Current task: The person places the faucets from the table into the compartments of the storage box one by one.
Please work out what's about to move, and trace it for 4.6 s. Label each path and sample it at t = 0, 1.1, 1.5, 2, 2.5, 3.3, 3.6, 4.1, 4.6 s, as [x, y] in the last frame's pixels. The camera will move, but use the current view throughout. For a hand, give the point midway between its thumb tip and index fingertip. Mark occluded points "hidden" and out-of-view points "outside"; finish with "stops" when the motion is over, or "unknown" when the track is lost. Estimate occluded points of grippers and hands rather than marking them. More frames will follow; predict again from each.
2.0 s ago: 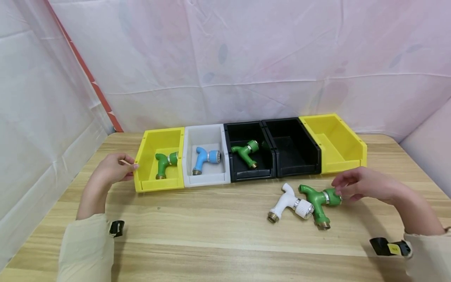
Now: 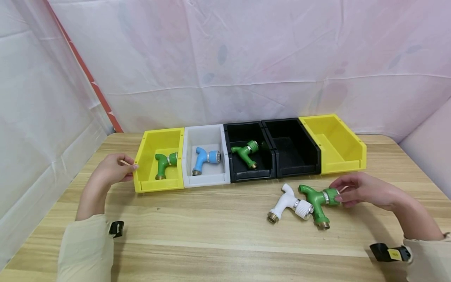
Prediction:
green plastic faucet: [317, 201] [315, 197] [315, 197] [315, 196] [316, 193] [318, 187] [319, 186] [318, 180] [316, 173]
right hand: [345, 196] [347, 190] [346, 190] [346, 190] [347, 186] [349, 179] [349, 176] [349, 169] [348, 163]

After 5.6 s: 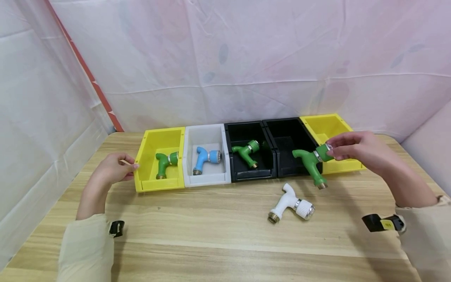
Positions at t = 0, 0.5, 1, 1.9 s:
green plastic faucet: [310, 160] [305, 153] [301, 148] hidden
right hand: [339, 147] [332, 141] [328, 136] unknown

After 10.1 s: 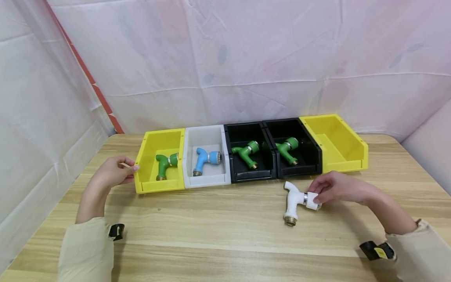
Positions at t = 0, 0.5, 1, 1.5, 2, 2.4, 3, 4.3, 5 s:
white plastic faucet: [295, 198] [298, 195] [298, 195] [298, 195] [298, 194] [297, 194] [296, 193] [302, 194] [309, 194]
right hand: [322, 200] [328, 193] [327, 196] [327, 195] [326, 197] [326, 195] [325, 192] [331, 187] [338, 186]

